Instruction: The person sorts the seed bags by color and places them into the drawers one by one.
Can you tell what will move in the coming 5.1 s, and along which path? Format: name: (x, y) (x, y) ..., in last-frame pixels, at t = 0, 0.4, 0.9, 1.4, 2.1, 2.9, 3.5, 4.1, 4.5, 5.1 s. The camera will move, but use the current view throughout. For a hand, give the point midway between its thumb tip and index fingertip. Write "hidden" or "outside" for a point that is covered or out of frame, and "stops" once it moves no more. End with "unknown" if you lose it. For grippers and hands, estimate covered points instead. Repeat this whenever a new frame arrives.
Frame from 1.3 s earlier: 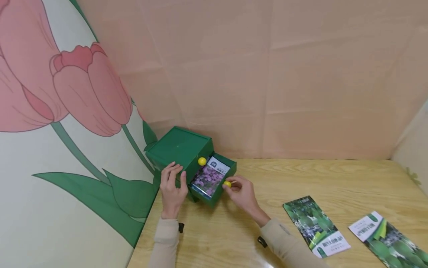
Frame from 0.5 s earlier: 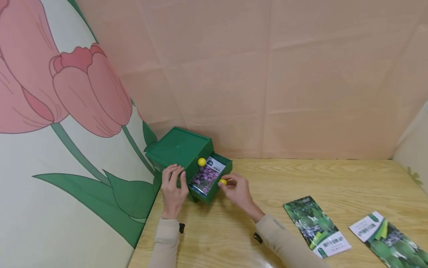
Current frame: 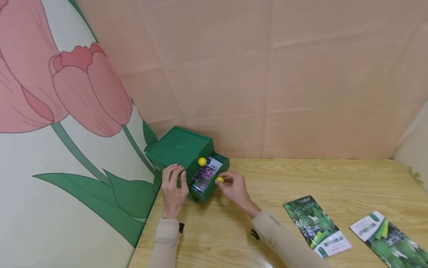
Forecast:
green drawer with yellow knob: (213, 180) (211, 179) (209, 179) (208, 178) (207, 177) (205, 177) (204, 174) (203, 174) stops
right hand: (225, 180) (223, 179) (221, 179) (219, 178) (217, 177) (214, 175) (213, 175) stops

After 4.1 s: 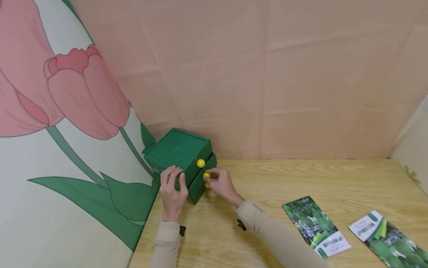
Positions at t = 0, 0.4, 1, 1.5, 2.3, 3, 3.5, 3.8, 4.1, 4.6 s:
right hand: (212, 177) (211, 175) (209, 175) (213, 172) (216, 182) (216, 183) (218, 184) (219, 185) (220, 186) (223, 187)

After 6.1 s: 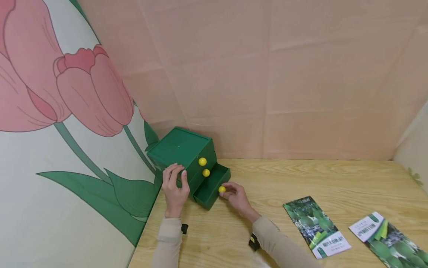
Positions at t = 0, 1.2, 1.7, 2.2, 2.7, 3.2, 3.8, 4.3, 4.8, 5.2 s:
left hand: (193, 170) (192, 169) (192, 169) (192, 170) (192, 170) (192, 170) (193, 171) (203, 173) (224, 181) (242, 187)
right hand: (229, 191) (236, 195) (238, 196) (241, 198) (245, 200) (247, 200) (257, 203) (283, 207) (306, 215) (323, 219)

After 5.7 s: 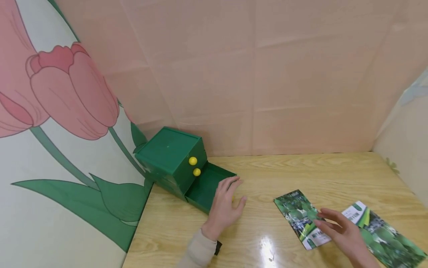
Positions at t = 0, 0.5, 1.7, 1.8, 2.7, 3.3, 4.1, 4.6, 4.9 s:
green seed bag: (304, 219) (304, 219) (304, 219) (304, 219) (306, 225) (306, 214) (299, 212) (296, 210) (290, 208)
left hand: (253, 189) (273, 194) (289, 203) (290, 204) (289, 206) (286, 200) (280, 199) (275, 204) (271, 206)
right hand: (326, 215) (335, 217) (338, 230) (337, 231) (338, 230) (341, 231) (331, 223) (331, 211) (326, 207)

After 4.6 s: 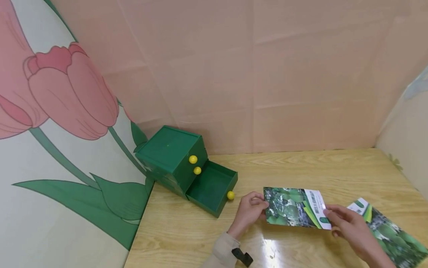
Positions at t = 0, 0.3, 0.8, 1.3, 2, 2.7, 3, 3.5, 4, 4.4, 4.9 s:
green seed bag: (296, 208) (291, 206) (283, 203) (273, 200) (258, 193) (243, 186) (236, 184) (227, 183) (220, 180) (217, 180) (213, 181)
left hand: (276, 202) (272, 204) (264, 204) (256, 205) (244, 204) (231, 199) (225, 198) (219, 198) (215, 198) (214, 197) (211, 197)
right hand: (332, 208) (327, 204) (318, 202) (307, 194) (293, 184) (278, 175) (270, 172) (260, 169) (251, 164) (246, 163) (241, 165)

